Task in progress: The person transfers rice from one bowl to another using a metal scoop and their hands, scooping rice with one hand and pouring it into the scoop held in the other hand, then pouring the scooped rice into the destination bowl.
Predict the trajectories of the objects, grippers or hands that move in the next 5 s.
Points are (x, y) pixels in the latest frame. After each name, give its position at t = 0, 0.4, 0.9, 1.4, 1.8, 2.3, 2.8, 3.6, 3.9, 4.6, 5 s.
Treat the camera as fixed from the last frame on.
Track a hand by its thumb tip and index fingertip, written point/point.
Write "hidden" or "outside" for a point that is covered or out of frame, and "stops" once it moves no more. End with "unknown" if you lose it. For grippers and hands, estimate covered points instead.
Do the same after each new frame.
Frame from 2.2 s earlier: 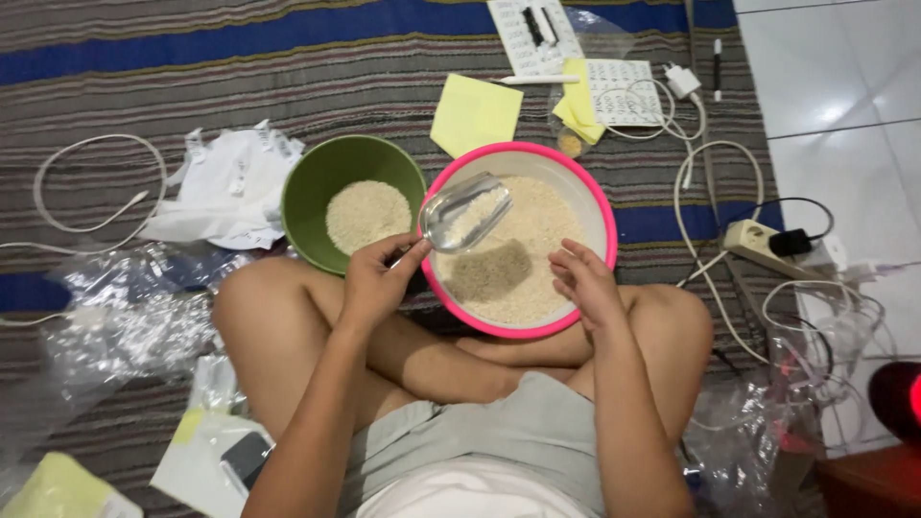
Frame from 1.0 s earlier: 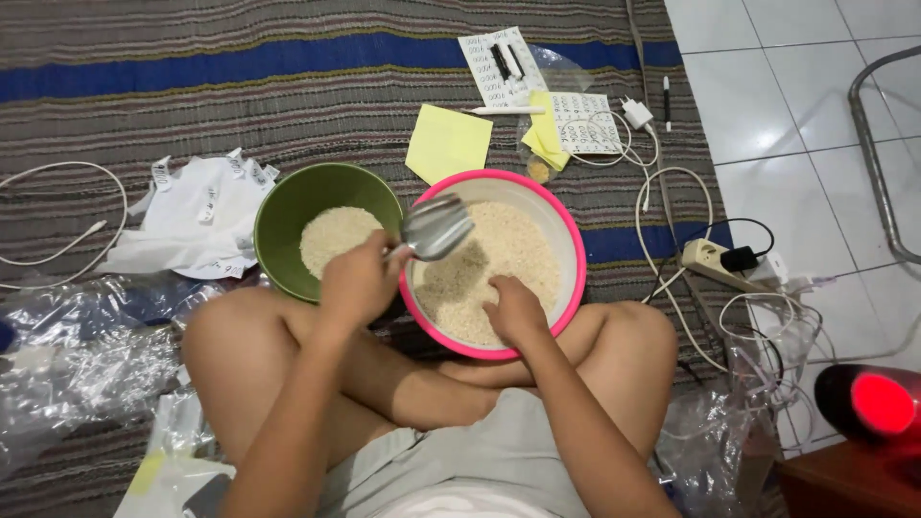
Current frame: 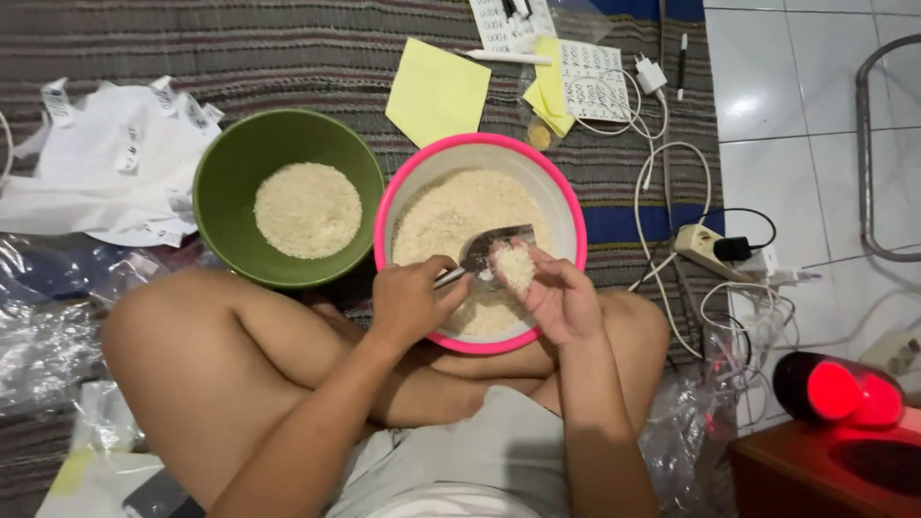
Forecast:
metal scoop: (489, 253) (488, 247) (493, 246) (490, 246) (490, 246) (497, 242) (495, 243) (463, 247) (371, 222) (268, 209) (353, 207)
left hand: (464, 281)/(448, 272) (468, 275)/(450, 265) (472, 273)/(452, 270) (470, 272)/(452, 270) (467, 272)/(449, 270) (466, 268)/(449, 264) (458, 264)/(444, 263) (412, 268)/(402, 264) (318, 256)/(301, 256) (256, 230)/(232, 231) (322, 235)/(302, 238)
right hand: (544, 264)/(515, 236) (565, 251)/(533, 228) (584, 244)/(543, 227) (594, 249)/(551, 229) (597, 250)/(556, 221) (564, 263)/(551, 256) (542, 269)/(546, 255) (566, 257)/(546, 242) (549, 259)/(541, 242) (507, 271)/(528, 245) (492, 275)/(496, 252)

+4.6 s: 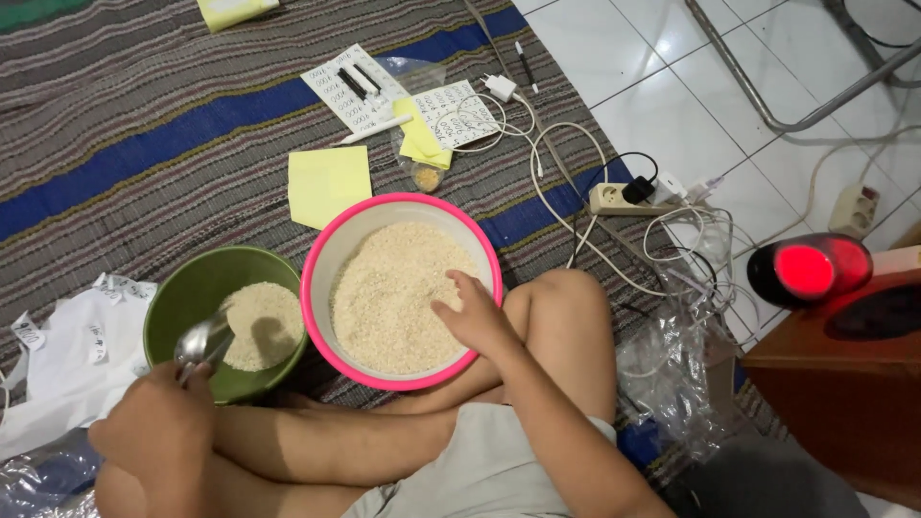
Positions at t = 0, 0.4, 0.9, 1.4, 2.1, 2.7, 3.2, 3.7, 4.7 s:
metal scoop: (203, 345) (271, 312) (385, 290) (420, 306) stops
left hand: (197, 367)/(179, 377) (249, 347)/(239, 357) (359, 316)/(355, 324) (399, 333)/(393, 335) (405, 334)/(396, 327) (402, 337)/(397, 332) (403, 336)/(394, 332) (399, 338)/(390, 331) (398, 344)/(392, 337)
right hand: (438, 306)/(449, 277) (432, 315)/(429, 294) (436, 292)/(437, 286) (443, 286)/(435, 279) (464, 280)/(454, 271) stops

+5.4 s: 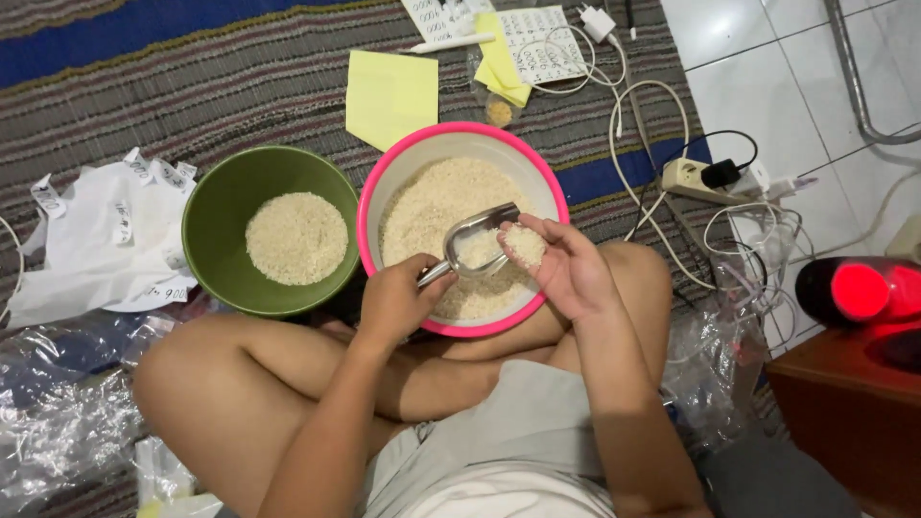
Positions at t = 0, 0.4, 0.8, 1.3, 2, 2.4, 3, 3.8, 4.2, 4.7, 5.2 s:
metal scoop: (476, 242) (471, 240) (431, 217) (423, 220) (246, 226) (210, 241) (320, 205) (455, 255) stops
left hand: (448, 280)/(440, 271) (443, 278)/(434, 271) (403, 263)/(395, 256) (397, 276)/(389, 266) (230, 282)/(220, 282) (189, 282)/(200, 286) (301, 266)/(277, 248) (431, 297)/(423, 283) stops
right hand: (551, 224)/(523, 215) (564, 220)/(532, 209) (546, 228)/(518, 222) (531, 232)/(505, 226) (536, 230)/(508, 225) (531, 234)/(504, 230) (533, 230)/(505, 225) (529, 221)/(501, 212) stops

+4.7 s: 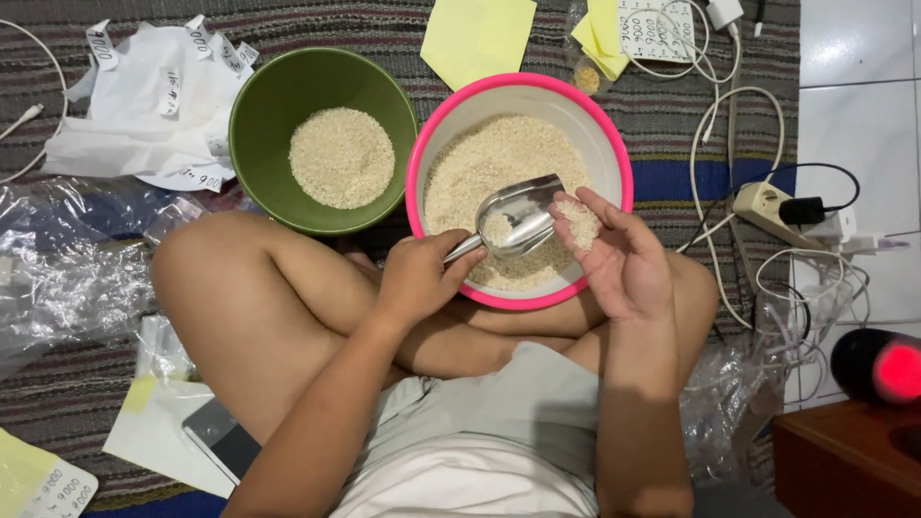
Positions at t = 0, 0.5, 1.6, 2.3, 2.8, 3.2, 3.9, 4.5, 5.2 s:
metal scoop: (515, 217) (517, 217) (493, 201) (372, 144) (280, 139) (450, 137) (523, 202) (520, 200) (517, 193)
left hand: (479, 255)/(472, 241) (482, 258)/(475, 244) (453, 245)/(447, 232) (342, 199)/(326, 192) (263, 171)/(255, 174) (418, 190)/(400, 173) (493, 246)/(484, 229) (490, 240)/(481, 226) (486, 235)/(478, 220)
right hand: (615, 211)/(583, 190) (612, 212)/(579, 187) (598, 211)/(582, 194) (566, 211)/(564, 197) (487, 243)/(506, 212) (494, 238)/(496, 227) (602, 201)/(575, 184) (627, 201)/(592, 179) (626, 201)/(592, 180)

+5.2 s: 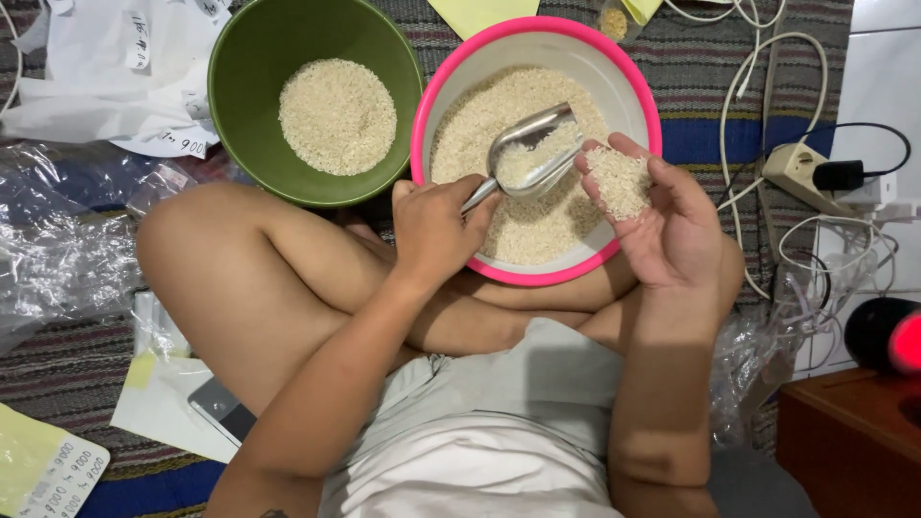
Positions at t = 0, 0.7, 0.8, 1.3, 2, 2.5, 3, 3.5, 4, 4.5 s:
metal scoop: (531, 152) (484, 122) (454, 115) (270, 111) (547, 177) (552, 193) (545, 186) stops
left hand: (496, 200)/(486, 184) (446, 184)/(436, 166) (420, 175)/(408, 161) (255, 158)/(235, 167) (499, 226)/(490, 202) (508, 236)/(506, 218) (505, 233)/(497, 214) stops
right hand: (659, 162)/(618, 137) (604, 186)/(583, 176) (604, 187)/(584, 177) (606, 187)/(584, 177) (653, 194)/(619, 172) (658, 189)/(614, 171) (656, 182)/(612, 167) (649, 189)/(608, 174) (650, 186)/(608, 170) (641, 185)/(605, 168)

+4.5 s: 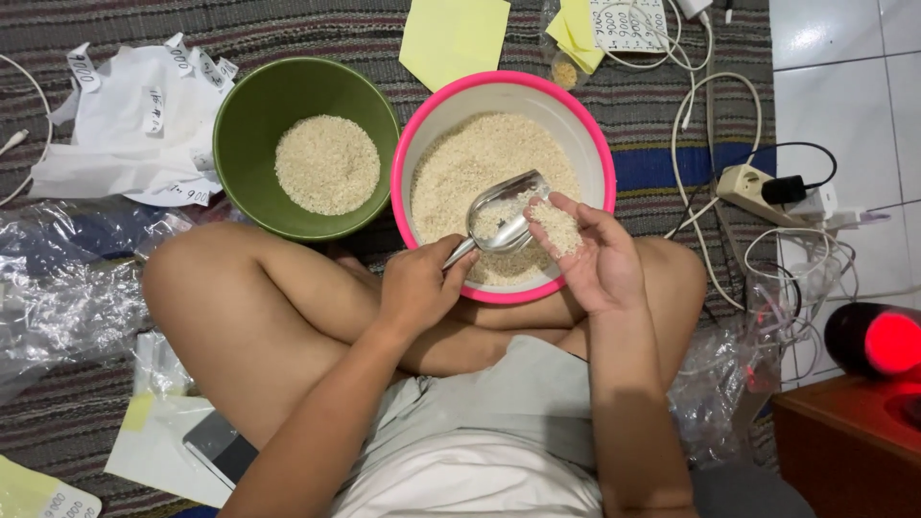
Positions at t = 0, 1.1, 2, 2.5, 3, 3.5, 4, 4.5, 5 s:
metal scoop: (504, 213) (497, 211) (357, 174) (246, 148) (501, 205) (503, 209) (500, 207) (492, 205) (461, 191)
left hand: (471, 259)/(464, 242) (467, 257)/(459, 240) (317, 228)/(303, 218) (238, 190)/(219, 184) (465, 247)/(452, 227) (474, 254)/(466, 235) (471, 254)/(465, 237) (463, 252)/(456, 234) (425, 248)/(411, 224)
right hand: (587, 207)/(557, 195) (563, 208)/(542, 190) (604, 211)/(570, 196) (602, 209)/(570, 195) (610, 203)/(571, 187) (593, 200)/(557, 185) (583, 199)/(548, 184) (570, 198)/(539, 177) (578, 206)/(575, 189)

